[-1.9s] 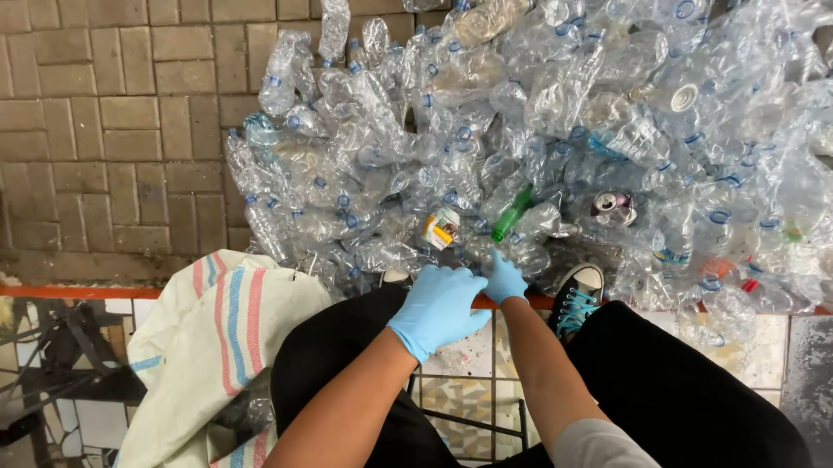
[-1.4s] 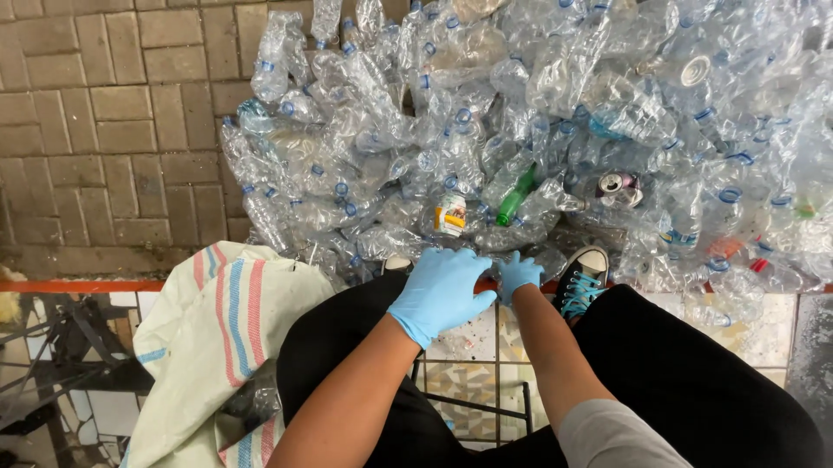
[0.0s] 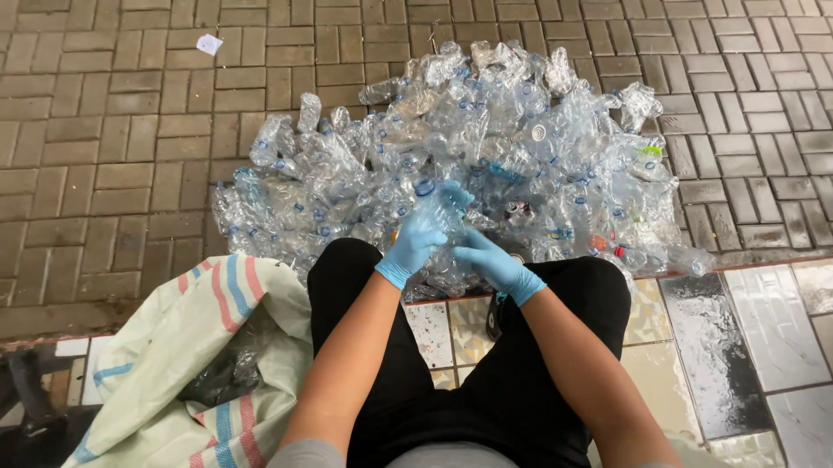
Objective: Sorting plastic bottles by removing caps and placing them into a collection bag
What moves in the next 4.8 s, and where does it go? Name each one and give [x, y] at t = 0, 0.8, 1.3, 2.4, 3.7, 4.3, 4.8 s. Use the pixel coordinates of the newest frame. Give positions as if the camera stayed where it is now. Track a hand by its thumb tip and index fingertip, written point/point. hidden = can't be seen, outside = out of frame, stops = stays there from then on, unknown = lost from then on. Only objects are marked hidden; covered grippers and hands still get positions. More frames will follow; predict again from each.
clear plastic bottle with blue neck ring: [440, 224] [456, 233] [443, 223] [436, 244] [420, 225] [431, 227] [415, 230]
left hand: [444, 247]/[438, 204] [486, 223]/[471, 199] [466, 219]/[447, 202] [459, 225]/[461, 211] [418, 187]/[419, 184] [443, 194]/[440, 198] [420, 186]/[425, 191]
right hand: [455, 253]/[452, 232] [438, 280]/[424, 269] [427, 264]/[446, 251] [438, 293]/[429, 282] [434, 257]/[428, 248] [423, 263]/[444, 259] [427, 257]/[425, 240]

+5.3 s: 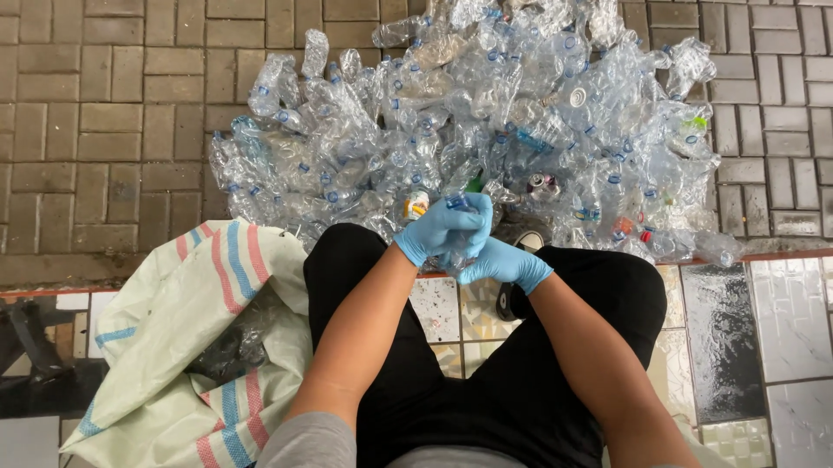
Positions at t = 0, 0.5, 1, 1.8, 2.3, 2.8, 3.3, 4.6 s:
clear plastic bottle with blue neck ring: [458, 234] [461, 198] [437, 216] [453, 215] [464, 215] [444, 231] [271, 290] hidden
pale woven sack with red and blue stripes: [198, 344] [198, 344] [198, 344] [198, 344] [198, 344] [198, 344] [207, 344] [180, 360]
left hand: [485, 217]/[486, 216] [478, 174]/[470, 174] [467, 201]/[457, 198] [484, 198]/[471, 202] [482, 222]/[478, 203] [357, 307]/[344, 268] [282, 391]/[272, 364] outside
right hand: [444, 280]/[436, 239] [444, 218]/[461, 224] [456, 246]/[442, 233] [449, 236]/[443, 233] [464, 210]/[464, 213] [428, 265]/[435, 223] [262, 348]/[252, 300] [206, 248]/[215, 246]

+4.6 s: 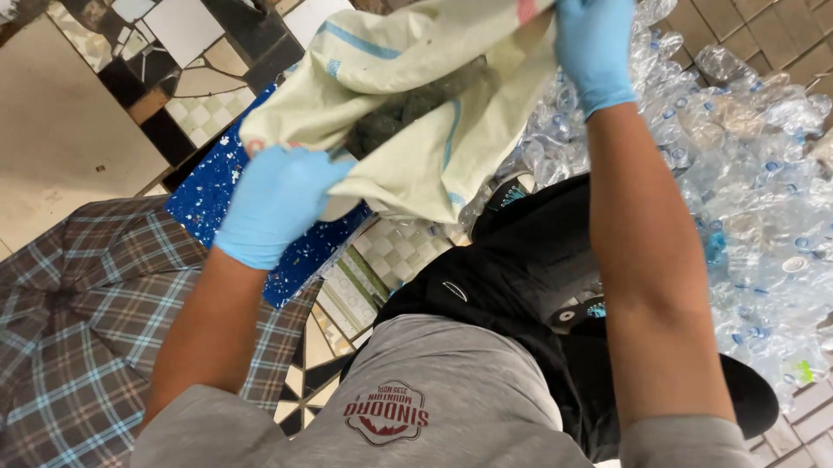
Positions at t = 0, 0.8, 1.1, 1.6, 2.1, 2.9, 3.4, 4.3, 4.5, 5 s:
clear plastic bottle with blue neck ring: hidden hidden hidden hidden hidden hidden hidden [715, 242] [706, 230] [723, 272]
pale woven sack with red and blue stripes: [410, 104] [396, 138] [391, 173] [349, 92] stops
crushed white and yellow can: [591, 197] [591, 197] [591, 197] [591, 197] [591, 197] [591, 197] [603, 236] [602, 241] [602, 241] hidden
heap of clear plastic bottles: [716, 195] [716, 195] [716, 195] [716, 195] [716, 195] [673, 215] [669, 223] [749, 249] stops
left hand: [327, 183]/[345, 177] [354, 203]/[363, 137] [385, 282]/[391, 277] [607, 251]/[630, 240] unknown
right hand: [541, 57]/[544, 63] [557, 99]/[565, 87] [571, 143]/[562, 116] [773, 202]/[772, 187] [807, 321]/[805, 316] [716, 365]/[730, 372] [674, 283]/[677, 293] [676, 243]/[687, 255] [672, 240]/[691, 247] [740, 300]/[715, 271]

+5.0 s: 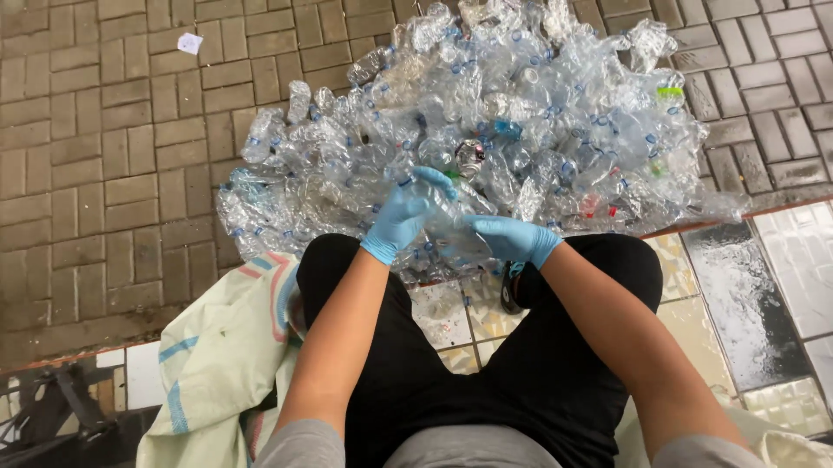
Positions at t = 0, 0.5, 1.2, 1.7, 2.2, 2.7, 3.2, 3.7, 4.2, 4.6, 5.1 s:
clear plastic bottle with blue neck ring: [442, 218] [433, 238] [426, 217] [440, 223] [490, 280] [449, 247] [446, 225] [442, 196] [428, 237] [463, 259] [459, 229]
left hand: [438, 205]/[433, 171] [436, 205]/[437, 202] [433, 197]/[428, 202] [410, 189]/[417, 193] [458, 217]/[470, 230] [470, 215]/[464, 222] [457, 212]/[450, 218] [456, 179]/[448, 188] [458, 220]/[449, 213] [502, 248]/[492, 244] [468, 220]/[460, 219]
right hand: [466, 222]/[446, 217] [446, 264]/[434, 252] [425, 238]/[438, 226] [468, 220]/[446, 221] [550, 301]/[454, 324] [443, 270]/[437, 265] [427, 252]/[451, 245] [437, 215]/[440, 213] [439, 265]/[436, 249] [453, 312]/[443, 291] [427, 276]/[433, 259]

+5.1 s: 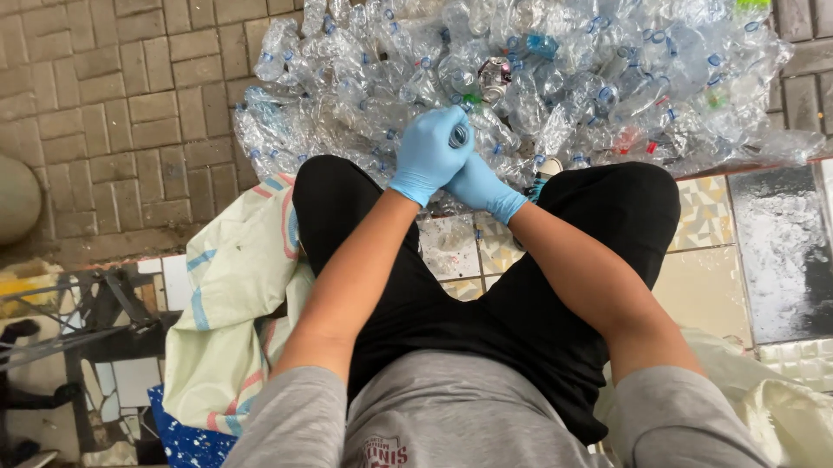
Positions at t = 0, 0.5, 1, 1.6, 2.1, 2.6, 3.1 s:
clear plastic bottle with blue neck ring: [459, 146] [458, 134] [208, 237] [235, 347] [274, 319] [269, 317] [209, 337]
pale woven sack with red and blue stripes: [237, 306] [237, 306] [237, 306] [237, 306] [257, 320] [259, 319] [236, 323]
left hand: [469, 135]/[459, 133] [481, 131]/[481, 114] [218, 237]/[182, 210] [241, 356]/[228, 333] [275, 321]/[266, 322] [268, 332]/[258, 325] [220, 357]/[193, 339]
right hand: [423, 196]/[432, 179] [442, 161]/[452, 147] [438, 172]/[418, 155] [451, 212]/[445, 203] [460, 222]/[461, 211] [316, 214]/[294, 198] [283, 242]/[279, 239]

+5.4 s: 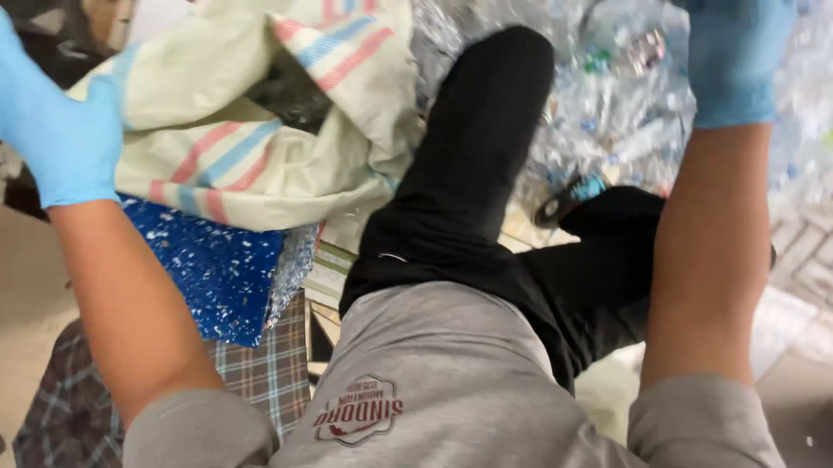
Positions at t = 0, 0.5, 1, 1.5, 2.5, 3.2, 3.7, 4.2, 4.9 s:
clear plastic bottle with blue neck ring: hidden hidden [588, 139] [656, 59] [597, 77] [606, 118] [597, 123] [602, 77] [594, 122]

